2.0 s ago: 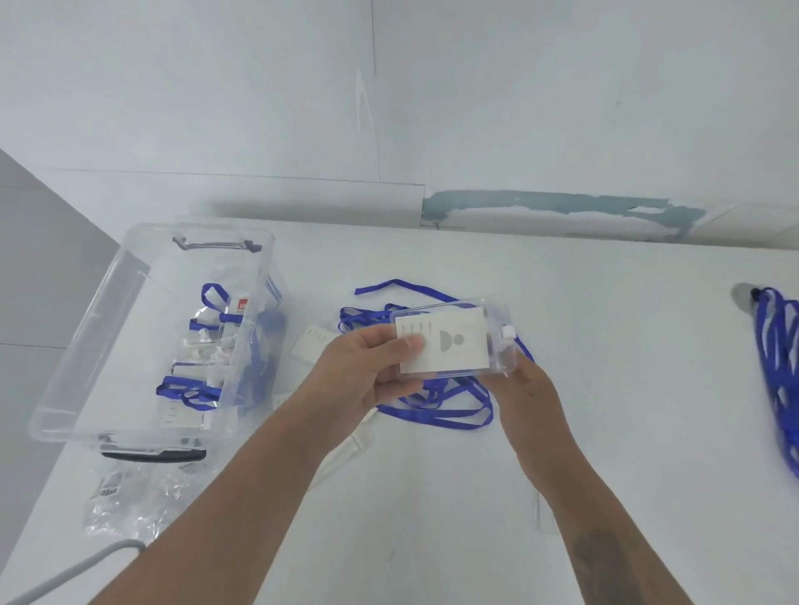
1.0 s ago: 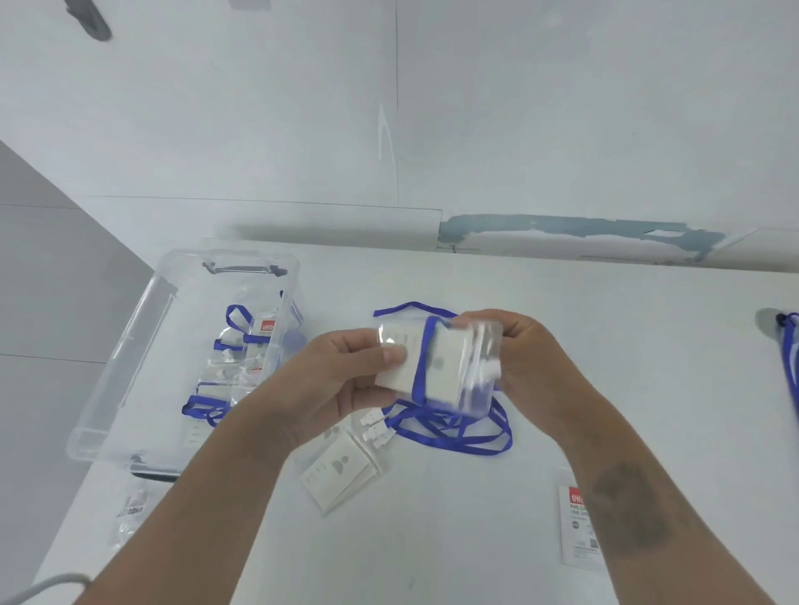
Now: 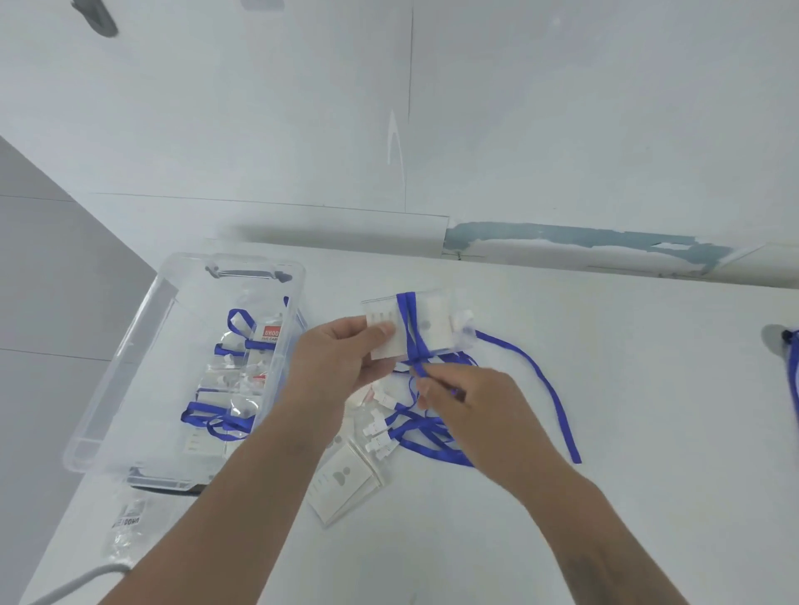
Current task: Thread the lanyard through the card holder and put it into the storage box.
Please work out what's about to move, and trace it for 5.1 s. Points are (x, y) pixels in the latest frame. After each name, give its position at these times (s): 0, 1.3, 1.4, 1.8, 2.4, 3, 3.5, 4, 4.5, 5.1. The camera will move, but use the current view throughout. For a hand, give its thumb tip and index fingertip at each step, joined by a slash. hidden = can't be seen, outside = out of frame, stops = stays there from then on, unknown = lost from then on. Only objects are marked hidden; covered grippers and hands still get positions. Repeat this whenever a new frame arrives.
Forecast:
clear card holder with blue lanyard: (415, 324) (463, 369) (468, 376) (385, 346) (216, 360) (220, 342) (239, 338) (246, 338) (227, 348) (227, 348)
left hand: (395, 325)/(393, 322) (433, 345)/(442, 335) (437, 342)/(450, 335) (342, 331)/(352, 323) (149, 331)/(172, 368) (146, 295)/(195, 328) (175, 283)/(227, 315) (181, 281)/(206, 316) (86, 241)/(145, 250) (193, 294)/(235, 273)
right hand: (425, 376)/(421, 401) (455, 355)/(458, 360) (449, 359)/(456, 362) (427, 341)/(421, 320) (210, 345)/(173, 351) (235, 312)/(204, 334) (238, 292)/(229, 323) (240, 285)/(237, 321) (217, 274)/(221, 294) (353, 320)/(361, 300)

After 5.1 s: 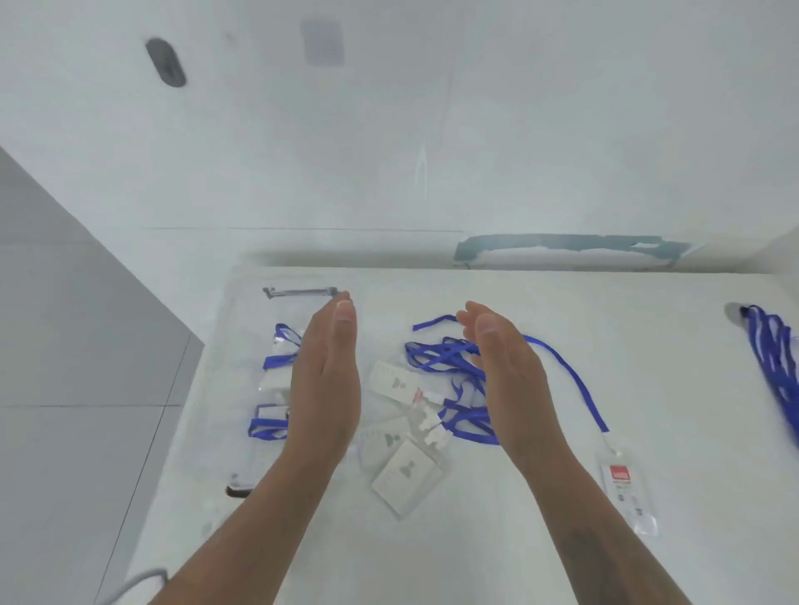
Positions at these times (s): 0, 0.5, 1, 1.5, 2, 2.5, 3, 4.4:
clear card holder with blue lanyard: (406, 474) (406, 474) (414, 459) (474, 402) (495, 337) (471, 340) (463, 317) (509, 393)
left hand: (342, 304)/(348, 288) (441, 377)/(426, 359) (432, 474)/(408, 430) (487, 427)/(491, 367) (485, 337)/(492, 333) (468, 331)/(474, 331) (463, 322)/(468, 321) (499, 376)/(508, 374)
right hand: (483, 312)/(463, 301) (547, 369)/(526, 358) (479, 427)/(468, 419) (487, 391)/(482, 384) (555, 338)/(528, 343) (498, 350)/(518, 369) (507, 374)/(486, 377) (521, 344)/(531, 347)

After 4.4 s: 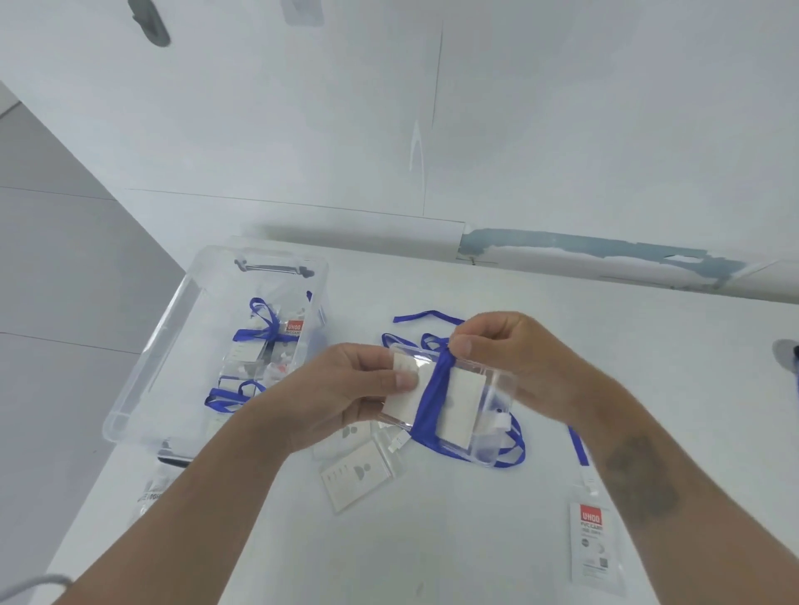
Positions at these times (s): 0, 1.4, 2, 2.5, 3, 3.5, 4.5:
clear card holder with blue lanyard: (443, 400) (429, 330) (178, 335) (198, 363) (226, 369) (214, 371) (227, 385)
left hand: (414, 381)/(432, 380) (393, 309)/(411, 311) (163, 282)/(196, 327) (165, 307)/(221, 344) (190, 311)/(232, 344) (176, 289)/(213, 321) (175, 258)/(199, 280)
right hand: (442, 348)/(450, 353) (462, 295)/(429, 309) (221, 314)/(196, 333) (243, 322)/(216, 346) (251, 333)/(245, 345) (241, 328)/(242, 352) (339, 294)/(321, 288)

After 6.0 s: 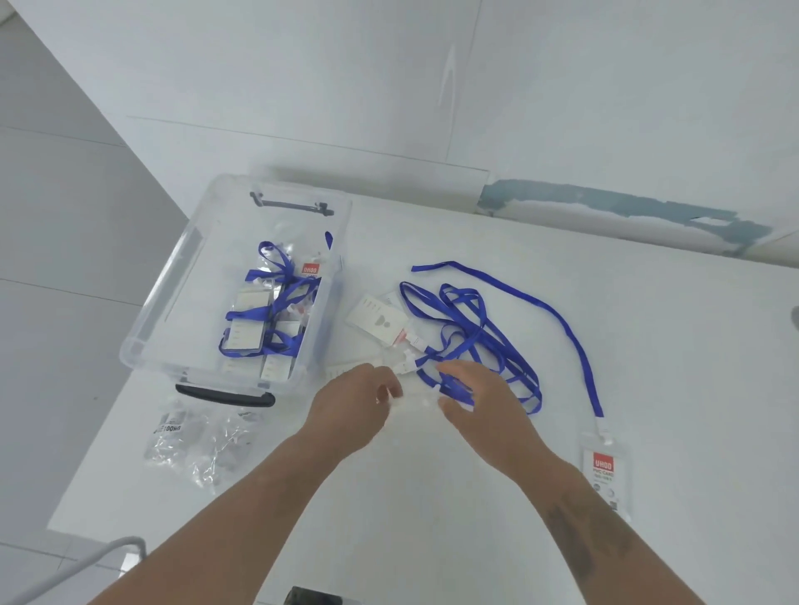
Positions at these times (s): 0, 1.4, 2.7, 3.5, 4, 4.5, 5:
clear card holder with blue lanyard: (409, 399) (541, 295) (475, 238) (515, 313) (534, 338) (502, 292) (286, 268)
left hand: (383, 398)/(400, 393) (502, 286)/(504, 282) (462, 243)/(460, 242) (486, 303)/(493, 300) (524, 298)/(523, 288) (460, 272)/(468, 264) (249, 258)/(256, 249)
right hand: (437, 397)/(435, 363) (564, 229)/(552, 240) (494, 303)/(483, 328) (531, 251)/(509, 277) (524, 299)/(511, 294) (511, 232)/(507, 218) (340, 261)/(332, 242)

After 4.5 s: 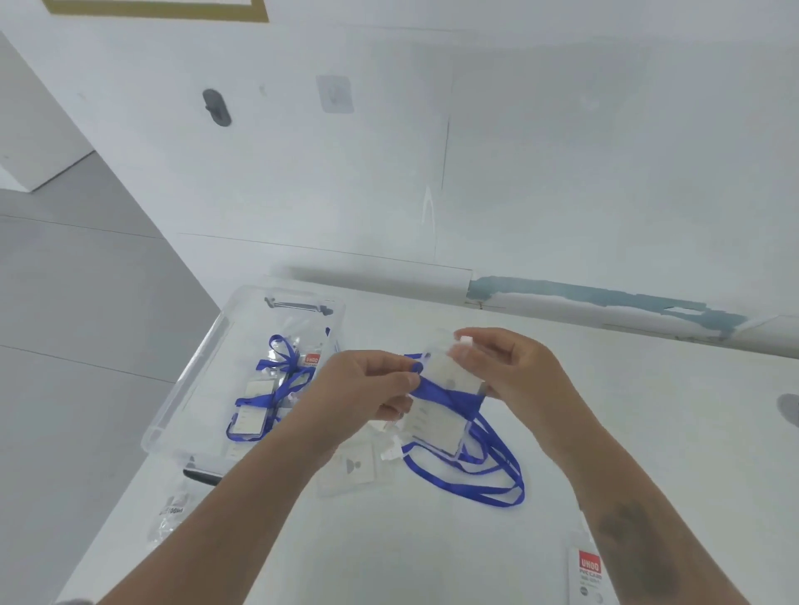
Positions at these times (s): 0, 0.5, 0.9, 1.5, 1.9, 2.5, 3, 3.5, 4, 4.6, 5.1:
clear card holder with blue lanyard: (444, 399) (278, 375) (190, 386) (231, 416) (236, 422) (227, 429) (235, 420) stops
clear card holder with blue lanyard: (380, 414) (380, 414) (380, 414) (380, 414) (380, 414) (380, 414) (380, 414) (380, 414) (380, 414) (390, 416) (421, 370)
left hand: (413, 380)/(421, 373) (248, 367)/(254, 360) (172, 370)/(175, 384) (213, 348)/(244, 388) (219, 357)/(229, 397) (198, 324)/(217, 355) (184, 291)/(203, 308) (306, 305)/(334, 309) (364, 369)/(371, 394) (370, 366)/(356, 375) (391, 339)/(383, 326)
right hand: (452, 348)/(451, 335) (321, 368)/(315, 351) (227, 369)/(199, 390) (254, 369)/(252, 393) (254, 368)/(271, 399) (237, 376)/(253, 413) (265, 345)/(284, 356) (459, 358)/(443, 362) (417, 415)/(415, 405) (400, 418)/(409, 417) (453, 386)/(454, 385)

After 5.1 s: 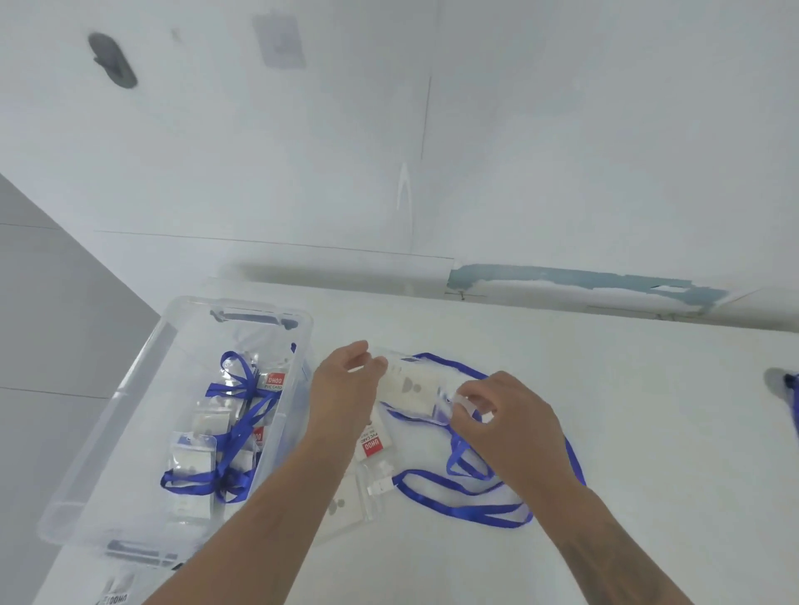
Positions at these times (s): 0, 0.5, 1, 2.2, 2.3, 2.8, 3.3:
clear card holder with blue lanyard: (413, 385) (492, 311) (499, 352) (494, 387) (495, 378) (457, 388) (474, 422)
left hand: (376, 354)/(364, 336) (472, 333)/(477, 324) (475, 358)/(477, 361) (467, 397)/(468, 383) (469, 396)/(477, 385) (429, 387)/(423, 378) (445, 423)/(453, 413)
right hand: (455, 405)/(455, 402) (587, 352)/(548, 349) (533, 394)/(548, 420) (505, 315)/(502, 316) (503, 335)/(491, 331) (493, 395)/(474, 391) (490, 368)/(475, 381)

